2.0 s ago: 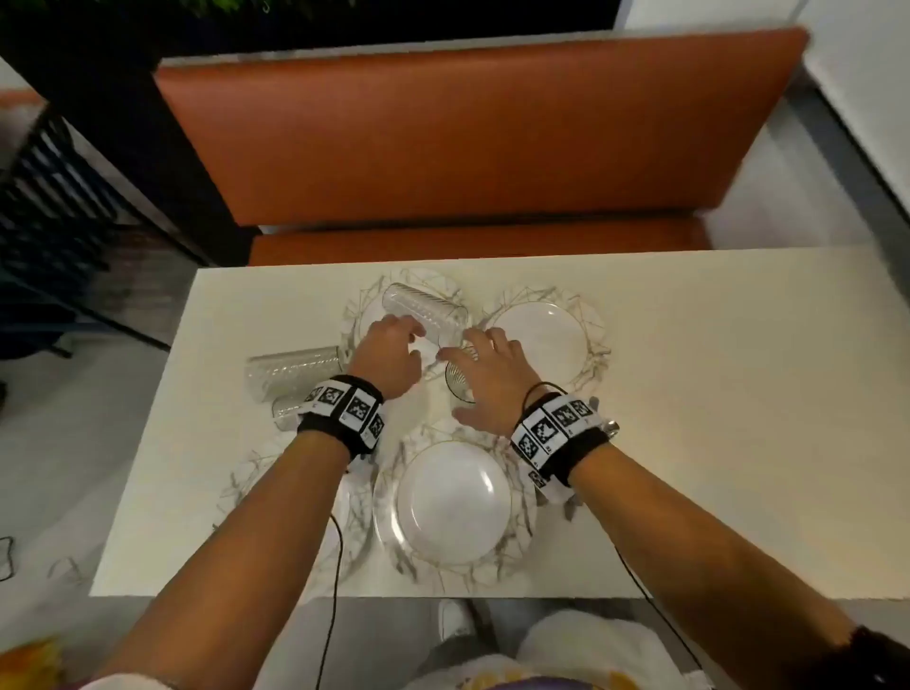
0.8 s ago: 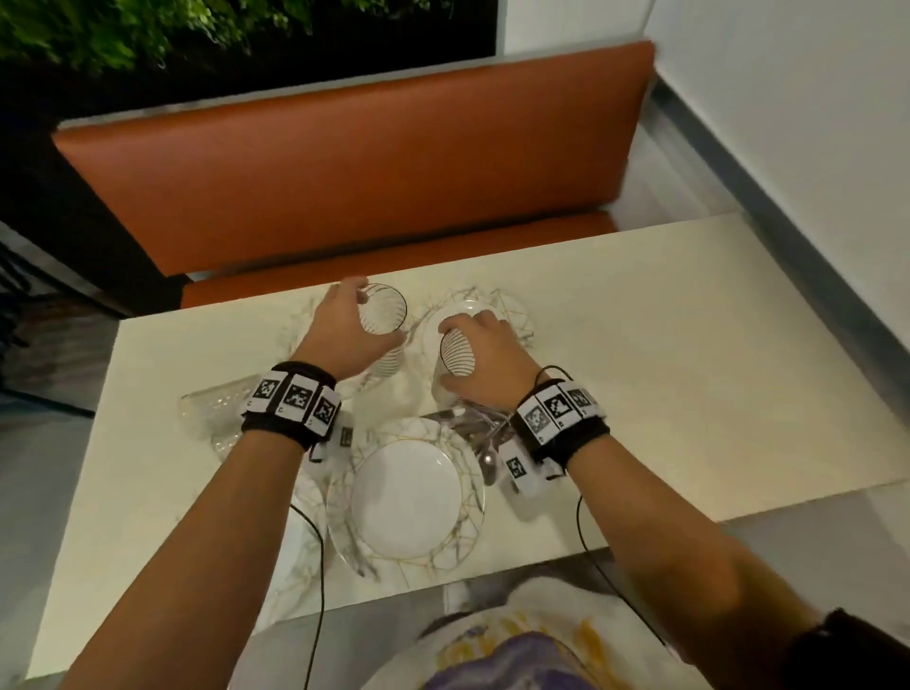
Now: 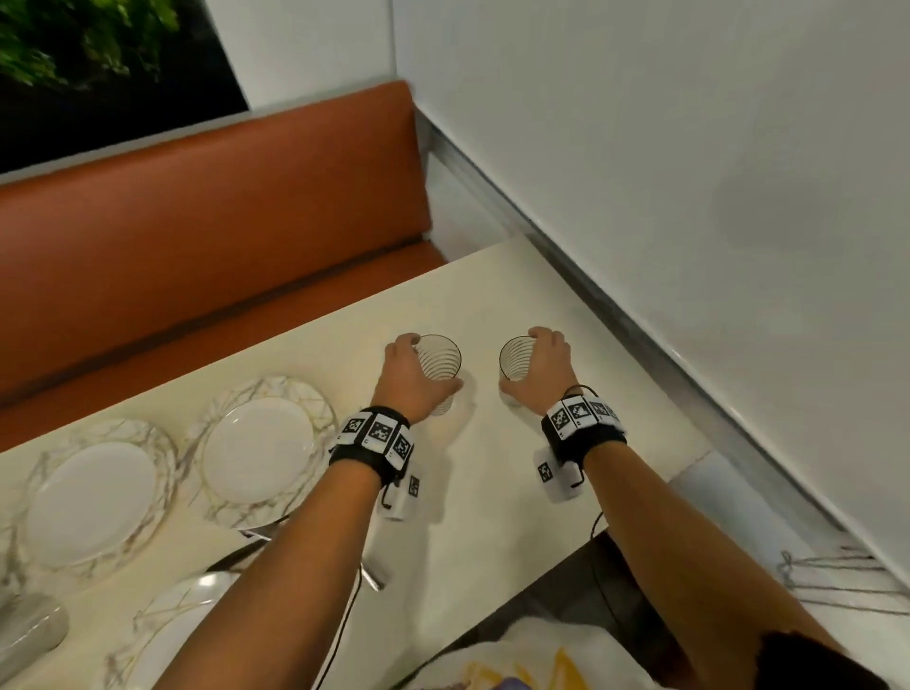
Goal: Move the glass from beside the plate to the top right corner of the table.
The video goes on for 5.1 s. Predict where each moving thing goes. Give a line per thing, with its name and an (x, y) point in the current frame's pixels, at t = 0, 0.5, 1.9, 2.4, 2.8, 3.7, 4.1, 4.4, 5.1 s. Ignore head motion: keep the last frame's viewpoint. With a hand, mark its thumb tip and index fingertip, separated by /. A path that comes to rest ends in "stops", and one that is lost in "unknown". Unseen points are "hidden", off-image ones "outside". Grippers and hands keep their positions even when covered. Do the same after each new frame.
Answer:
clear ribbed glass: (439, 366) (484, 291) (496, 280) stops
clear ribbed glass: (518, 364) (524, 297) (533, 257) (537, 264) stops
clear ribbed glass: outside outside outside outside outside outside outside (65, 536) (458, 351)
clear ribbed glass: (28, 633) (28, 633) (28, 633) (28, 633) (28, 633) (20, 604) (72, 557) (171, 491) (525, 336)
left hand: (461, 382)/(416, 338) (509, 297)/(464, 264) (489, 297)/(459, 282) (250, 467)/(254, 455) outside outside outside (68, 535)/(5, 494) (484, 376)/(446, 328)
right hand: (500, 382)/(531, 337) (521, 291)/(544, 255) (536, 258)/(535, 241) (311, 429)/(294, 430) (50, 637)/(31, 614) outside (21, 571)/(33, 502) (134, 510)/(142, 442) (508, 354)/(533, 309)

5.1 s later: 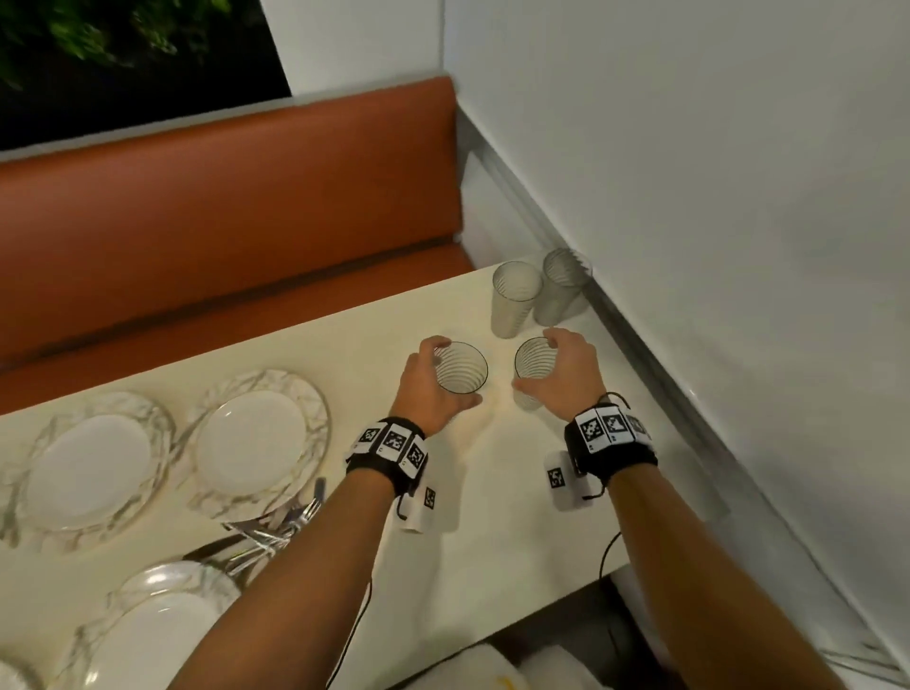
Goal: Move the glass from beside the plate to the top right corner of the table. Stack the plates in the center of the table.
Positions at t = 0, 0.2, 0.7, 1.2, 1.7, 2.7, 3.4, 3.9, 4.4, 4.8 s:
clear ribbed glass: (461, 371) (503, 362) (529, 340) (533, 337) (540, 346) stops
clear ribbed glass: (535, 364) (561, 352) (575, 332) (574, 328) (571, 312) (598, 324) stops
white marbled plate: (154, 640) (154, 640) (154, 640) (154, 640) (154, 640) (166, 671) (160, 566) (152, 482) (135, 495) (119, 482)
white marbled plate: (250, 442) (250, 442) (250, 442) (250, 442) (250, 442) (250, 442) (250, 442) (266, 437) (281, 432) (300, 406)
left hand: (482, 403)/(450, 346) (526, 387)/(495, 334) (564, 361)/(510, 325) (566, 353)/(514, 332) (488, 380)/(479, 368) (67, 648)/(62, 628) (42, 568)/(80, 598) (17, 513)/(77, 518) (42, 531)/(46, 540) (34, 513)/(43, 511)
right hand: (511, 383)/(546, 337) (546, 366)/(574, 322) (568, 324)/(612, 295) (572, 330)/(613, 300) (561, 312)/(561, 293) (198, 588)/(214, 568) (188, 472)/(196, 476) (217, 410)/(222, 414) (307, 417)/(330, 390) (335, 377)/(337, 371)

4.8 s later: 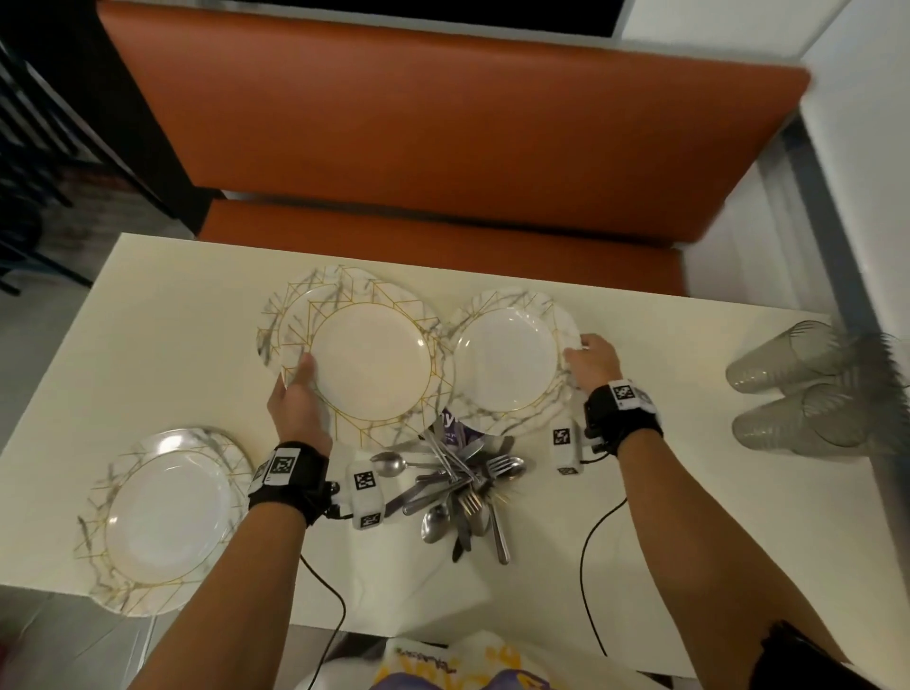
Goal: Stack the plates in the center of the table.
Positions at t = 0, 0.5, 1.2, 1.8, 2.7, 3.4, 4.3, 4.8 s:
white marbled plate: (370, 361) (422, 385) hidden hidden hidden hidden hidden hidden
white marbled plate: (506, 359) (532, 361) (415, 360) (261, 350) (287, 357) (380, 386) hidden hidden
white marbled plate: (306, 319) (306, 319) (306, 319) (350, 325) (439, 328) (487, 370) (350, 411) (189, 420)
white marbled plate: (168, 516) (168, 516) (168, 516) (168, 516) (168, 516) (168, 516) (168, 516) (196, 532)
left hand: (317, 359)/(313, 356) (363, 354)/(367, 355) (335, 361)/(329, 347) (169, 349)/(147, 333) (201, 353)/(174, 319) (316, 388)/(301, 349) (274, 424)/(225, 399) (58, 444)/(10, 418)
right hand: (569, 354)/(567, 347) (608, 345)/(598, 333) (492, 359)/(497, 332) (369, 347)/(393, 335) (497, 311)/(496, 291) (557, 348)/(553, 325) (411, 392)/(420, 365) (257, 482)/(269, 470)

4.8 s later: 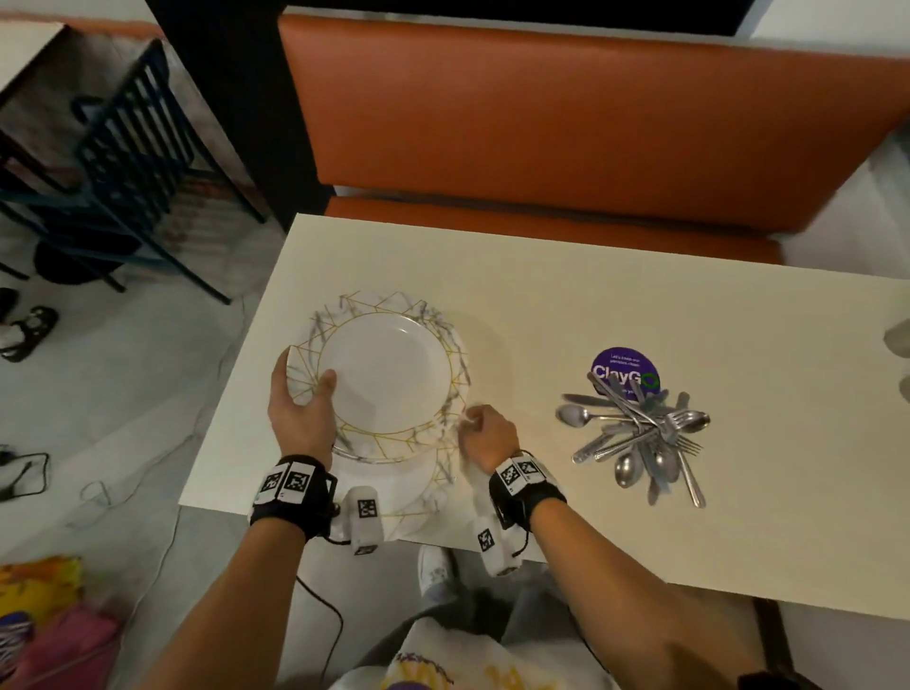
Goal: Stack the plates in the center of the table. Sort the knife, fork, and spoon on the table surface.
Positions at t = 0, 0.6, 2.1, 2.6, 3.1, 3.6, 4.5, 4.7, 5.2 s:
white marbled plate: (382, 374) (393, 333) hidden hidden hidden hidden hidden hidden hidden
white marbled plate: (395, 477) (495, 440) (715, 413) (836, 470) outside outside outside stops
left hand: (329, 373)/(287, 350) (344, 322)/(309, 284) (671, 378)/(648, 338) (798, 433)/(769, 397) (882, 466)/(853, 423) (891, 451)/(865, 435) (574, 392)/(577, 387) (583, 401)/(575, 390) (575, 394)/(580, 395)
right hand: (465, 425)/(467, 418) (562, 406)/(558, 399) (798, 426)/(802, 418) (899, 501)/outside outside outside (665, 406)/(653, 401) (630, 402)/(629, 391) (636, 397)/(639, 392)

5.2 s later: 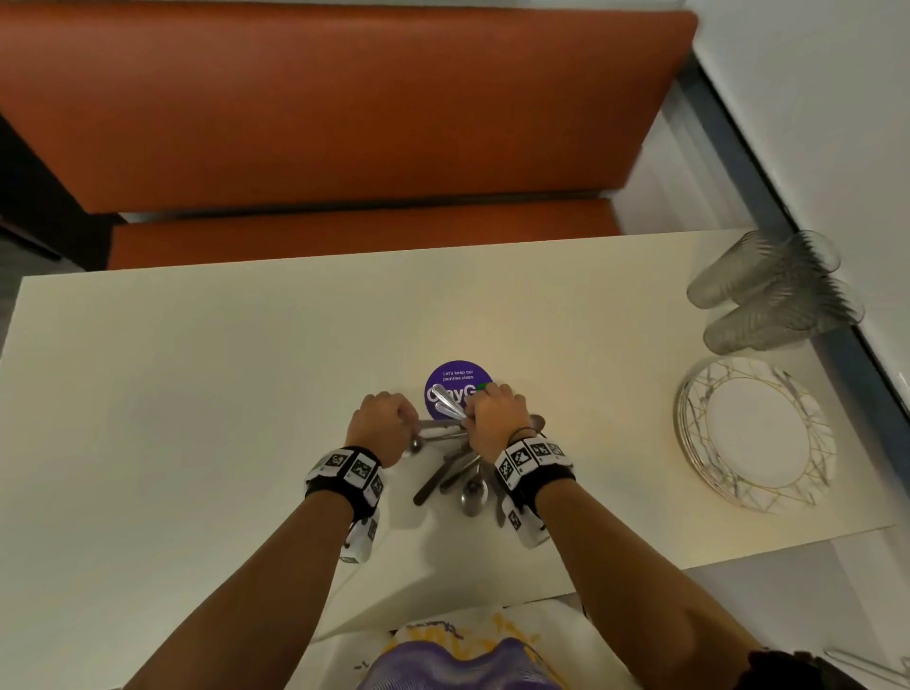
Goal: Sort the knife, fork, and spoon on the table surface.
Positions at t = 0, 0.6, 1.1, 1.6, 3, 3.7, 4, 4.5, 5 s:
steel table knife: (438, 425) (407, 377) (409, 339) (428, 405) (494, 378) (526, 363) (510, 385) (440, 379) (371, 388)
steel table knife: (438, 477) (438, 477) (438, 477) (448, 465) (557, 427) (556, 344) (532, 346) (453, 341) hidden
left hand: (410, 428)/(414, 428) (369, 359)/(366, 339) (403, 338)/(409, 332) (430, 406)/(444, 410) (492, 392)/(506, 397) (526, 379)/(546, 387) (506, 381)/(533, 387) (434, 372)/(463, 378) (380, 400)/(383, 411)
right hand: (467, 418)/(473, 408) (484, 405)/(489, 401) (434, 392)/(433, 393) (499, 468)/(497, 471) (597, 410)/(595, 410) (584, 335)/(570, 329) (549, 331)/(560, 322) (466, 318)/(461, 308) (432, 420)/(435, 431)

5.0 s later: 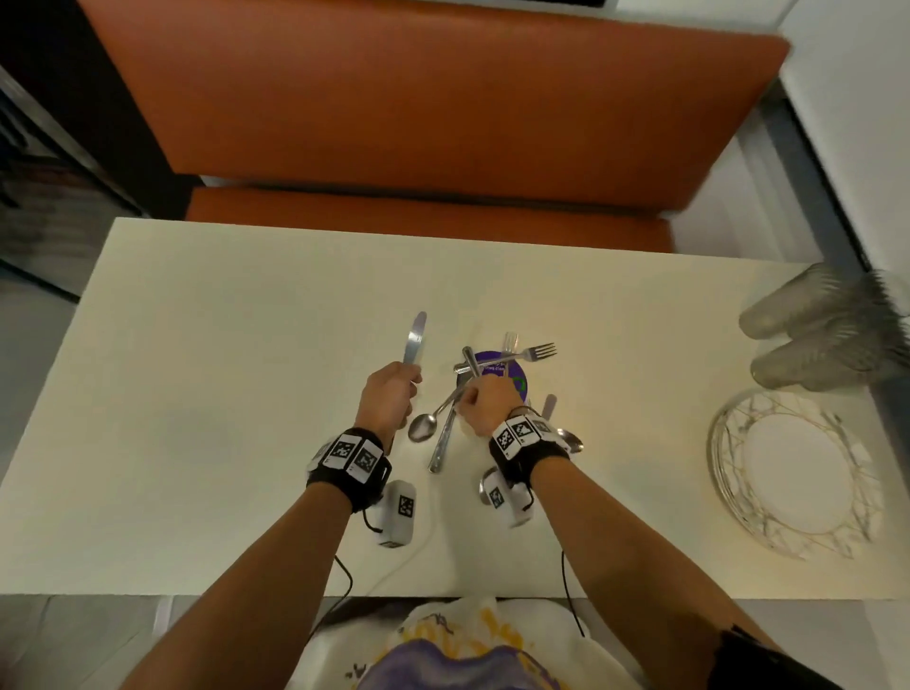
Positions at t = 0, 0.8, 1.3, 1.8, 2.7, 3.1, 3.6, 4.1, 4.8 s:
steel table knife: (408, 361) (394, 384) (376, 381) (381, 369) (470, 383) (473, 381) (502, 373) (503, 417) (496, 410)
steel table knife: (446, 431) (447, 437) (441, 421) (460, 396) (489, 355) (493, 353) hidden hidden hidden
steel table knife: (546, 413) (546, 413) (546, 413) (546, 413) (546, 413) (546, 413) (546, 413) (546, 413) (568, 413)
steel spoon: (435, 414) (430, 395) (410, 382) (425, 384) stops
left hand: (416, 373)/(417, 383) (408, 412)/(394, 411) (387, 403)/(375, 407) (384, 379)/(383, 393) (468, 371)/(485, 388) (474, 367)/(491, 385) (485, 391)/(491, 410) (521, 451)/(488, 454) (515, 447)/(489, 448)
right hand: (461, 403)/(462, 413) (456, 436)/(457, 421) (447, 426)/(454, 420) (461, 411)/(470, 413) (515, 329)/(504, 343) (517, 331)/(504, 320) (549, 349)/(535, 331) (561, 428)/(554, 412) (587, 389)/(586, 365)

